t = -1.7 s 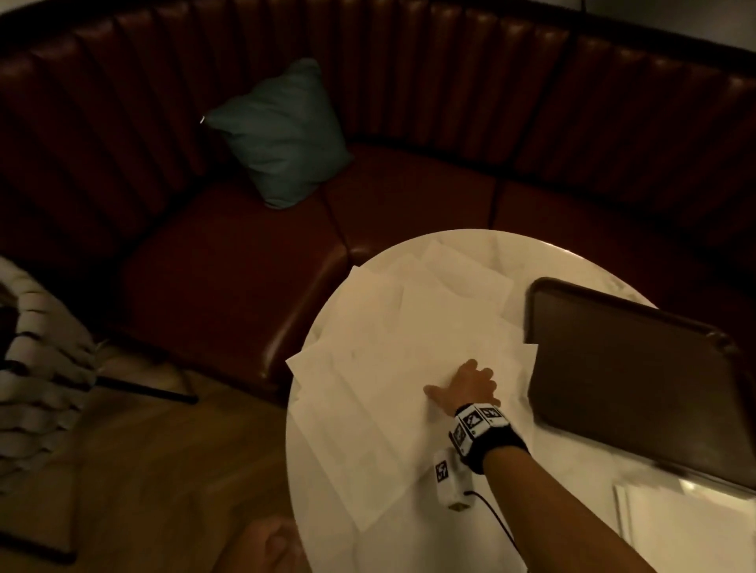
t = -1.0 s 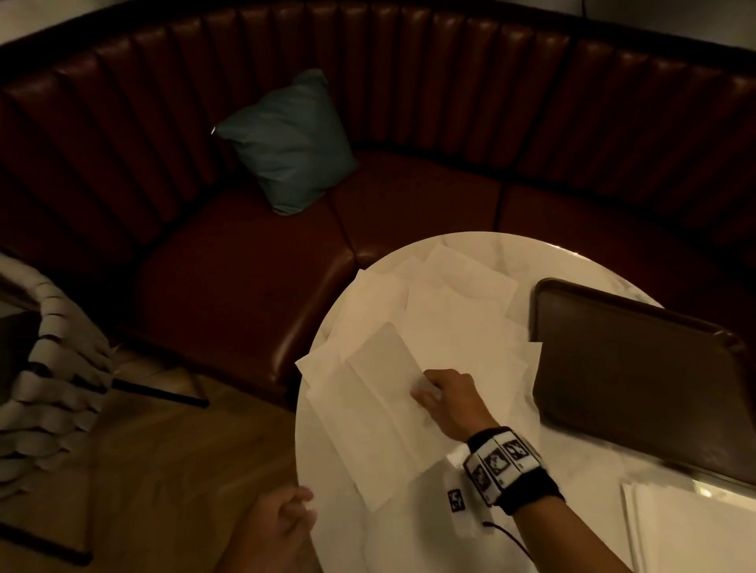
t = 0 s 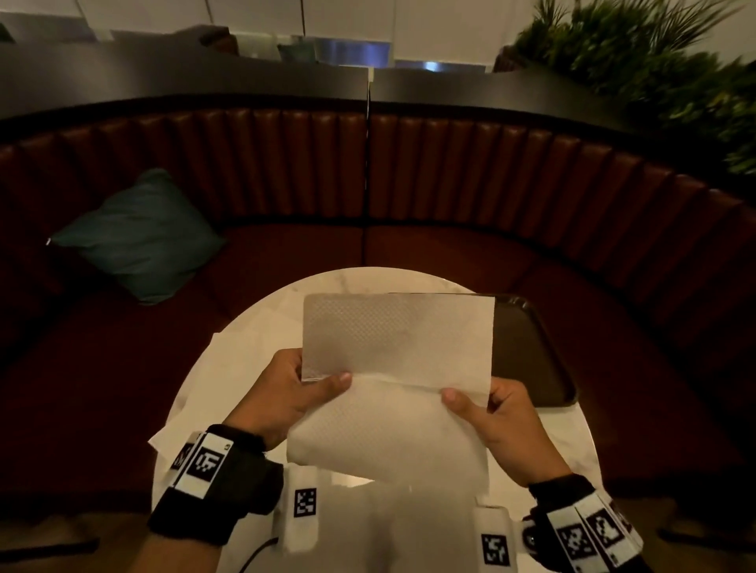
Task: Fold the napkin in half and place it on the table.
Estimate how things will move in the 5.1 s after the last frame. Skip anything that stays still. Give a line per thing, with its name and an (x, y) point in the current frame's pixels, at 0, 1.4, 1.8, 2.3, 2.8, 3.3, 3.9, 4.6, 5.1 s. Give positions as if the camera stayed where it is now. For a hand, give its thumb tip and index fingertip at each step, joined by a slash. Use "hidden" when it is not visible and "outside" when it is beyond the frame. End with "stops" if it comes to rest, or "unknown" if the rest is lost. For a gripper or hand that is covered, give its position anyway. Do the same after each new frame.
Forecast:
white paper napkin: (396, 388) (427, 428) (449, 451) (482, 446) (460, 447) (471, 455) (536, 504) (502, 476) (502, 476)
left hand: (350, 377)/(352, 364) (353, 382)/(355, 347) (378, 383)/(393, 394) (400, 469)/(427, 411) (380, 386)/(387, 393) (408, 406)/(414, 398) (516, 448)/(532, 430) (408, 473)/(407, 436) outside/(187, 560)
right hand: (450, 394)/(441, 393) (501, 415)/(498, 416) (512, 417)/(512, 425) (550, 443)/(529, 425) (538, 434)/(525, 432) (530, 440)/(545, 454) (567, 544)/(574, 567) (498, 483)/(512, 448) (284, 408)/(327, 380)

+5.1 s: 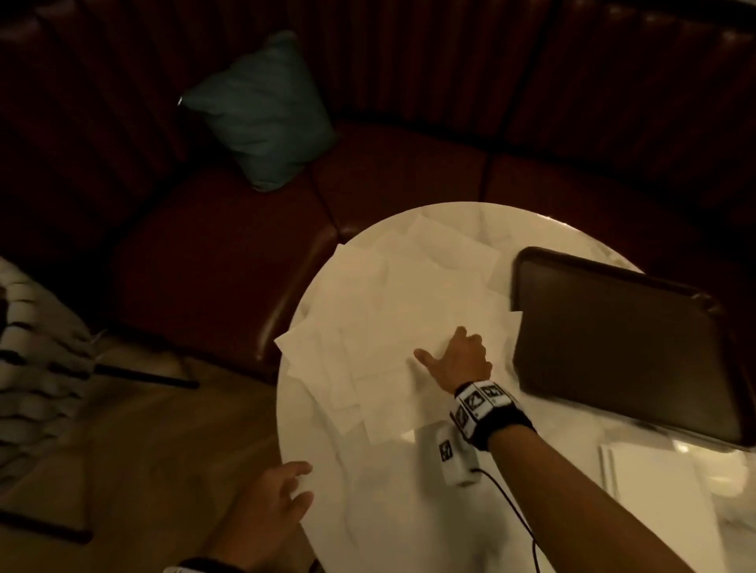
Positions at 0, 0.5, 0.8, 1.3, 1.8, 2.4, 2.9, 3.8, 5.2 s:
white paper napkin: (402, 380) (402, 358) (483, 356) (701, 464) outside (738, 558) (699, 560) outside outside
left hand: (309, 503)/(315, 473) (292, 486)/(298, 458) (409, 419)/(389, 384) (608, 419)/(603, 401) (610, 413)/(654, 442) (654, 445)/(662, 451) (677, 458)/(695, 467) (513, 447)/(517, 430) (428, 354)/(418, 320)
right hand: (414, 352)/(459, 332) (437, 335)/(446, 335) (517, 326)/(513, 333) outside/(745, 454) outside outside outside (645, 510)/(641, 505) (465, 348)/(455, 336)

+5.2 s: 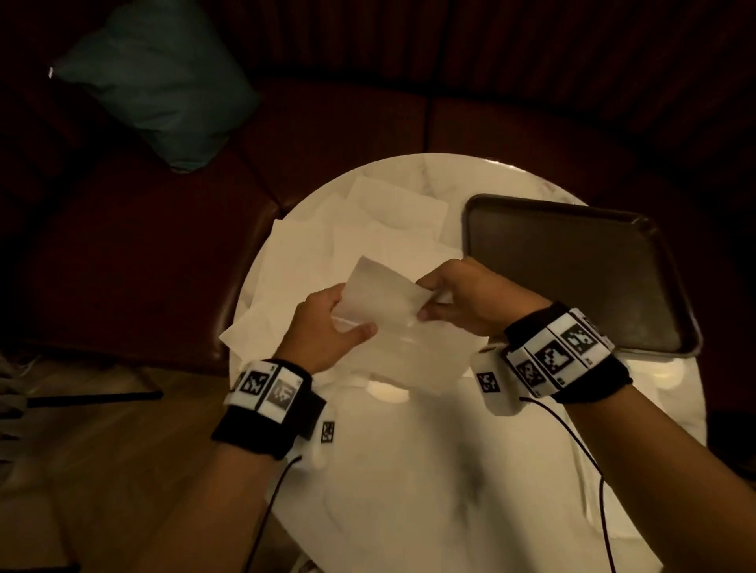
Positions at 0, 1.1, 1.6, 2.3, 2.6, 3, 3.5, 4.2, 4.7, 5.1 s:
white paper napkin: (402, 328) outside outside (679, 489) (647, 466) (645, 520) stops
white paper napkin: hidden hidden hidden hidden hidden hidden hidden (344, 321) (376, 328) (531, 377)
left hand: (377, 328)/(363, 293) (632, 332)/(662, 313) (590, 320)/(641, 368) (637, 416)/(638, 397) (633, 412)/(634, 383) (602, 409)/(621, 385) (333, 430)/(339, 420) (281, 442)/(284, 434) (317, 358)/(289, 303) (491, 364)/(476, 353)
right hand: (414, 314)/(402, 303) outside outside (696, 543)/(701, 547) (663, 519)/(666, 498) (647, 510)/(649, 486) (416, 355)/(422, 330) (359, 312)/(393, 289) (400, 299)/(404, 289) (575, 334)/(565, 309)

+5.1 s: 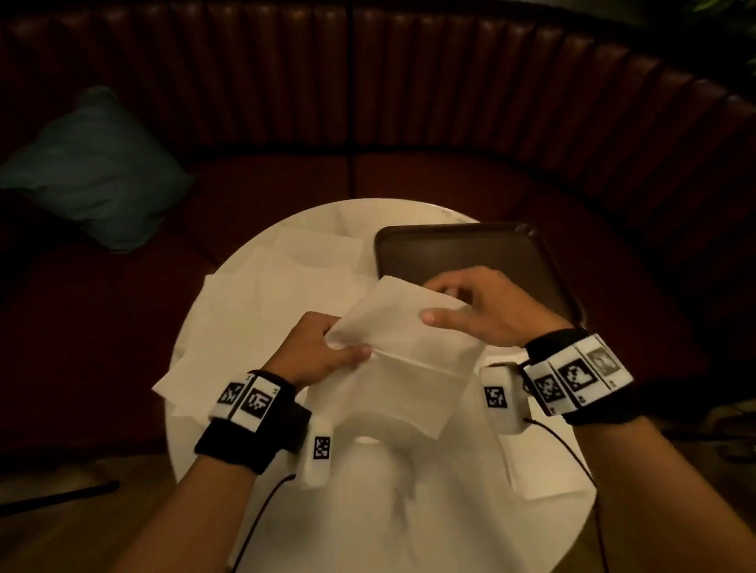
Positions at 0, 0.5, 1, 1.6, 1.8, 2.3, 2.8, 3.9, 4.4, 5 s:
white paper napkin: (399, 357) (601, 360) (631, 430) (601, 418) (593, 417) (561, 419) (542, 426) (531, 454) stops
left hand: (372, 355)/(362, 349) (548, 344)/(544, 320) (553, 361)/(568, 351) (553, 388)/(529, 360) (518, 373)/(519, 363) (513, 362)/(516, 367) (558, 379)/(540, 372) (272, 491)/(269, 472) (203, 533)/(206, 530) (262, 373)/(252, 346)
right hand: (419, 314)/(416, 298) (633, 372)/(622, 364) (689, 427)/(717, 447) (658, 413)/(663, 414) (650, 401)/(642, 403) (623, 436)/(620, 438) (563, 469)/(572, 467) (329, 367)/(325, 343) (316, 354)/(299, 332) (333, 298)/(318, 309)

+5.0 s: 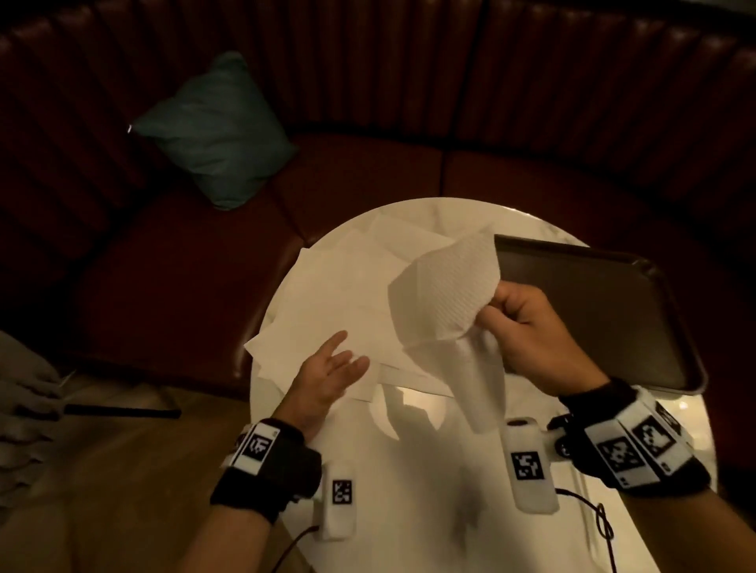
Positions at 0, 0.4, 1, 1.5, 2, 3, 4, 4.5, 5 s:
white paper napkin: (455, 325) (578, 408) (627, 433) (634, 461) (639, 518) (632, 493) (621, 451) (621, 451) hidden
white paper napkin: hidden hidden hidden hidden hidden hidden (400, 322) (387, 315) (453, 336)
left hand: (374, 366)/(352, 331) (530, 412)/(511, 376) (555, 405)/(559, 380) (522, 398)/(555, 421) (598, 440)/(621, 448) (613, 425)/(632, 417) (335, 457)/(339, 437) (289, 439)/(292, 421) (401, 336)/(382, 338)
right hand: (463, 308)/(449, 317) (646, 385)/(628, 372) (734, 441)/(709, 409) (710, 434)/(734, 465) (713, 509)/(708, 477) (650, 532)/(657, 566) (421, 349)/(436, 334) (418, 311)/(429, 313) (498, 327)/(489, 328)

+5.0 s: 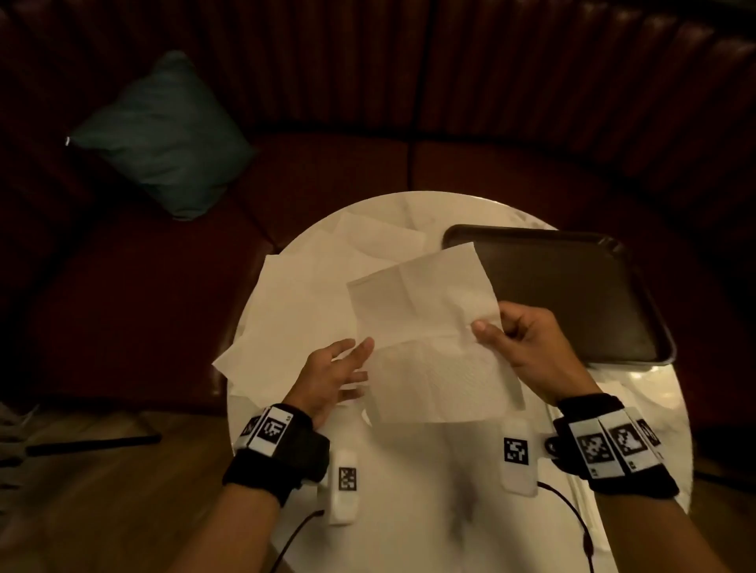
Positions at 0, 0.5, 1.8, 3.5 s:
white paper napkin: (430, 338) (545, 393) (662, 499) (644, 450)
left hand: (378, 343)/(360, 344) (493, 389)/(488, 369) (600, 390)/(597, 405) (463, 489)/(462, 470)
right hand: (474, 324)/(465, 326) (627, 387)/(609, 369) (752, 499)/(747, 509) (534, 426)/(534, 407)

